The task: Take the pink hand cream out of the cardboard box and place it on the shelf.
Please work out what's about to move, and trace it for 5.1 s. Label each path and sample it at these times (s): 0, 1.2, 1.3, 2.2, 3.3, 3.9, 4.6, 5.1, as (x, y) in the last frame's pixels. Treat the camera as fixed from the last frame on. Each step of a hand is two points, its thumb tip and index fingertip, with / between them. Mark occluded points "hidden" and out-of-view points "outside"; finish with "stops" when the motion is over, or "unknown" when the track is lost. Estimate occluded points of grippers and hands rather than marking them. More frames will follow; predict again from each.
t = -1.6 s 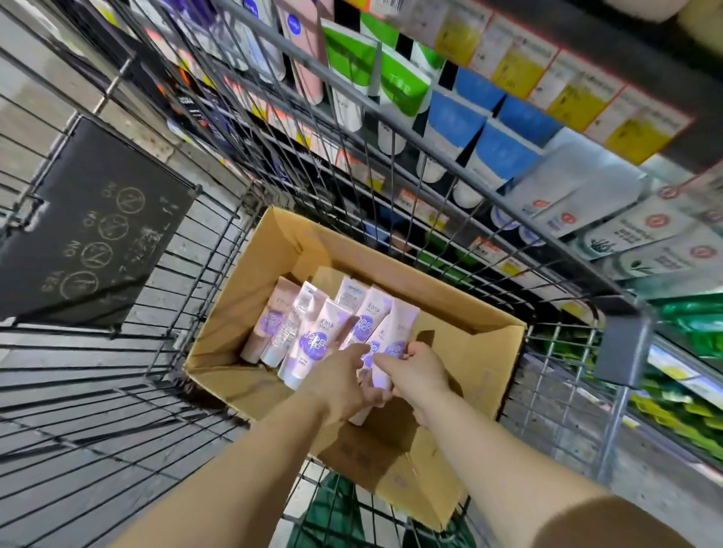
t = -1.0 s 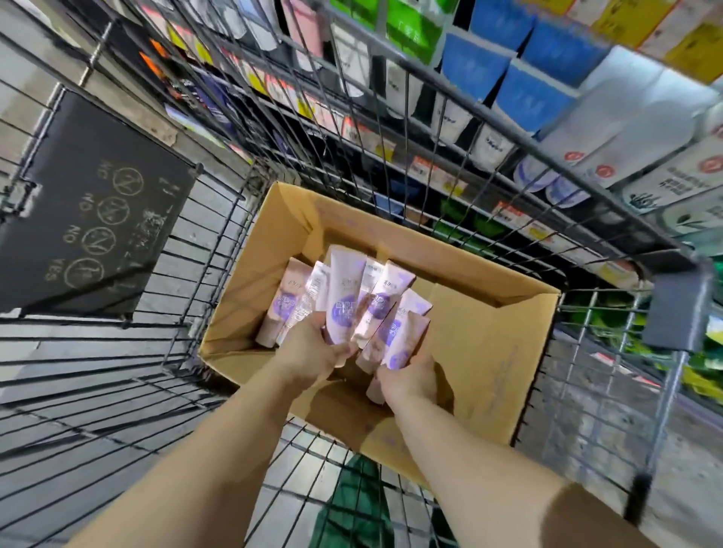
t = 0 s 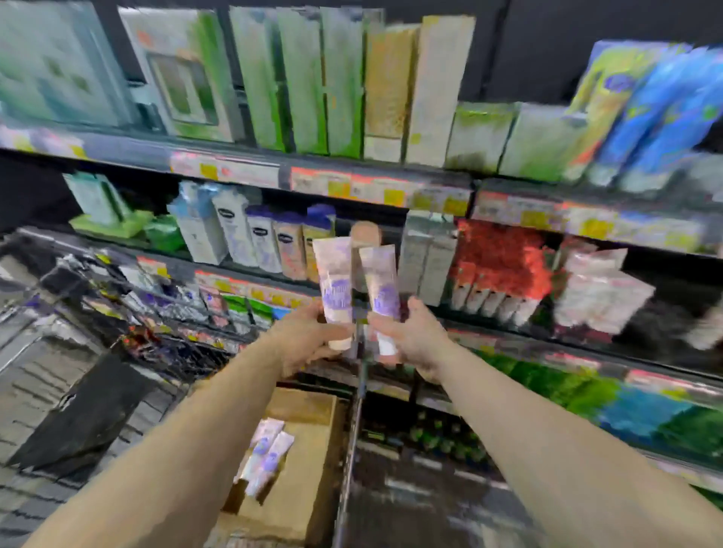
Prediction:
pink hand cream tube: (383, 296) outside outside outside outside stops
pink hand cream tube: (336, 292) outside outside outside outside outside hidden hidden
left hand: (352, 334)/(352, 323) outside outside outside outside outside (297, 380)/(258, 314) (169, 440)/(139, 399)
right hand: (369, 317)/(388, 302) outside outside outside outside outside (316, 366)/(328, 289) (211, 416)/(224, 367)

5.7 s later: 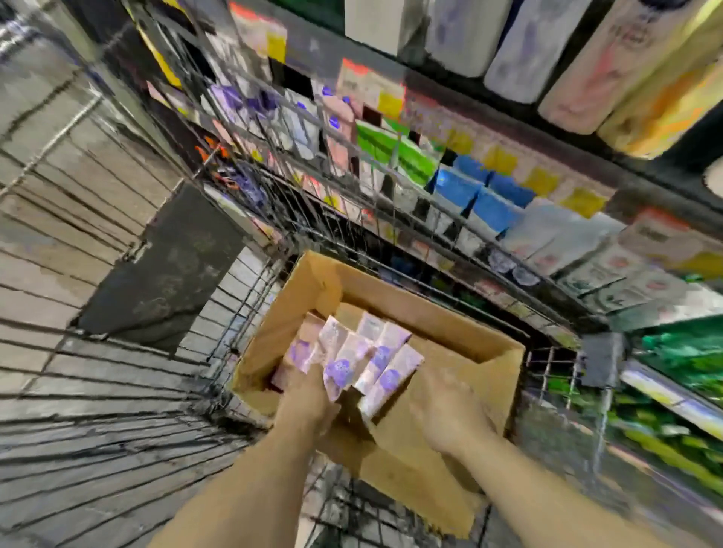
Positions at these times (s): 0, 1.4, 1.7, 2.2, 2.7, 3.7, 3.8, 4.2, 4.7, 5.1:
pink hand cream tube: (383, 356) (423, 348) (420, 362) (442, 342) hidden hidden hidden hidden hidden hidden
pink hand cream tube: (346, 365) (336, 356) (336, 357) (352, 316) outside hidden hidden hidden hidden hidden
left hand: (339, 403)/(324, 376) (333, 373)/(319, 371) (335, 390)/(323, 376) (363, 367)/(348, 343) outside unknown
right hand: (414, 392)/(417, 366) (402, 372)/(408, 364) (401, 385)/(408, 382) (412, 369)/(426, 366) outside unknown

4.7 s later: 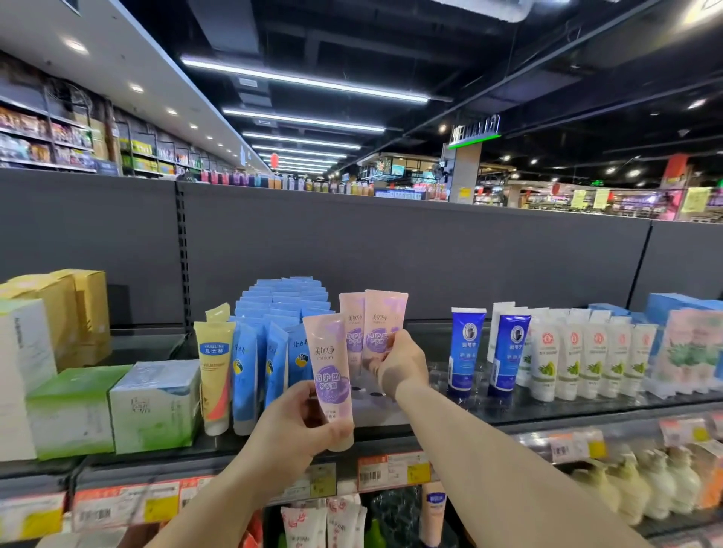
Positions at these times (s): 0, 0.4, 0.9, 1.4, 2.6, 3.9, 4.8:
pink hand cream tube: (331, 381) (336, 379) (372, 333) (368, 338) (358, 357) hidden hidden
left hand: (353, 422)/(341, 391) (355, 417)/(344, 389) (383, 382)/(369, 362) (357, 417)/(363, 399) (304, 499)/(306, 472) outside outside
right hand: (365, 351)/(382, 342) (365, 357)/(384, 353) (354, 358)/(361, 347) (353, 354)/(367, 344) (329, 467)/(336, 424) outside outside

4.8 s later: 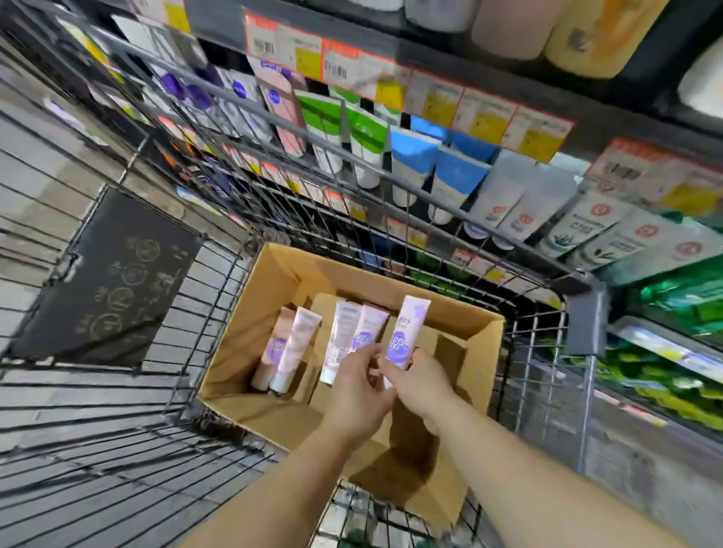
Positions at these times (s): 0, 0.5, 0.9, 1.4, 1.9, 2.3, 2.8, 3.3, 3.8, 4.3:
pink hand cream tube: (402, 339) (417, 356) (412, 344) hidden hidden hidden hidden hidden hidden hidden
pink hand cream tube: (364, 337) (371, 341) (371, 342) outside hidden hidden hidden hidden hidden hidden
left hand: (401, 383)/(393, 352) (380, 364)/(364, 361) (383, 379)/(370, 362) outside unknown
right hand: (378, 356)/(386, 360) (404, 370)/(416, 371) (394, 360)/(409, 355) outside unknown

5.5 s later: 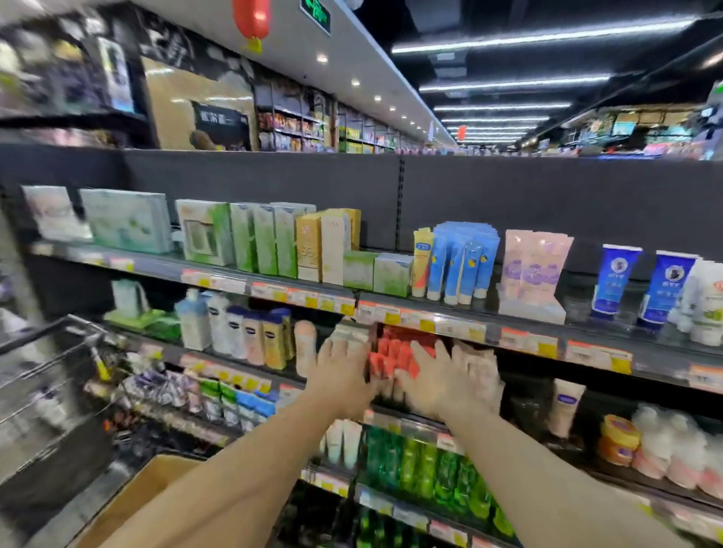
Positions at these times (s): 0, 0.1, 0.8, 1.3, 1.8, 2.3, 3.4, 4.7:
pink hand cream tube: hidden hidden (182, 536) (182, 536) (182, 536) (182, 536) (192, 521) (497, 409)
pink hand cream tube: hidden hidden (145, 542) (145, 542) (145, 542) (145, 542) (158, 522) (426, 375)
left hand: (383, 375)/(367, 337) (333, 379)/(318, 341) (83, 414)/(80, 386) (125, 450)/(124, 426) (141, 525)/(142, 507) outside/(165, 545) (150, 536)/(145, 531) (429, 413)/(435, 399)
right hand: (395, 364)/(413, 337) (349, 368)/(364, 342) (104, 404)/(135, 377) (158, 433)/(182, 415) (180, 490)/(195, 484) (187, 527)/(207, 518) (172, 525)/(177, 517) (461, 425)/(471, 402)

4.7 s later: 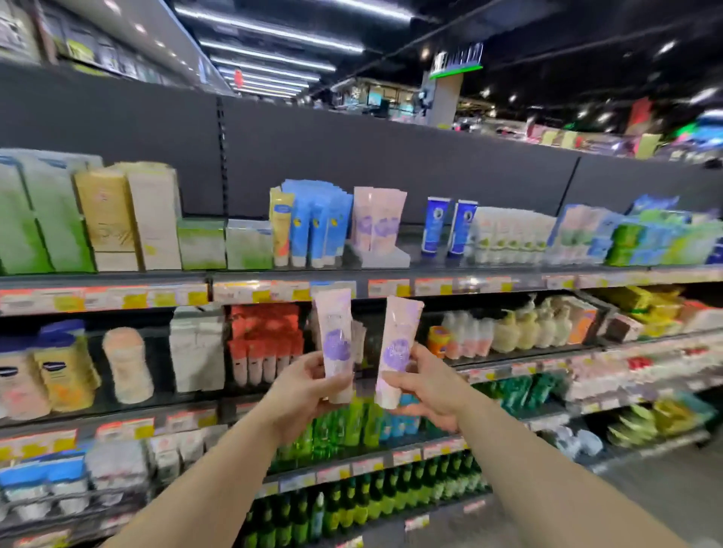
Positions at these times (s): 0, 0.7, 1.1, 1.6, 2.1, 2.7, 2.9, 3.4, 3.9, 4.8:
pink hand cream tube: (396, 351) (422, 216) (402, 225) (396, 226) (399, 222) (399, 222) (399, 222) (399, 222) (399, 222) hidden
pink hand cream tube: (336, 343) (357, 244) (363, 241) (370, 241) (380, 216) (372, 226) (371, 226) (372, 226) (372, 226) hidden
left hand: (353, 379)/(350, 363) (370, 269)/(367, 260) (377, 263)/(368, 253) (383, 262)/(378, 250) (373, 252)/(370, 240) (371, 249)/(369, 237) (369, 252)/(367, 239) (360, 255)/(355, 248) (293, 404)/(270, 350) outside
right hand: (382, 377)/(383, 354) (410, 227)/(418, 218) (399, 232)/(403, 222) (403, 226)/(410, 222) (378, 221)/(383, 215) (374, 234)/(377, 227) (379, 237)/(381, 230) (376, 246)/(379, 243) (305, 388)/(323, 349) outside

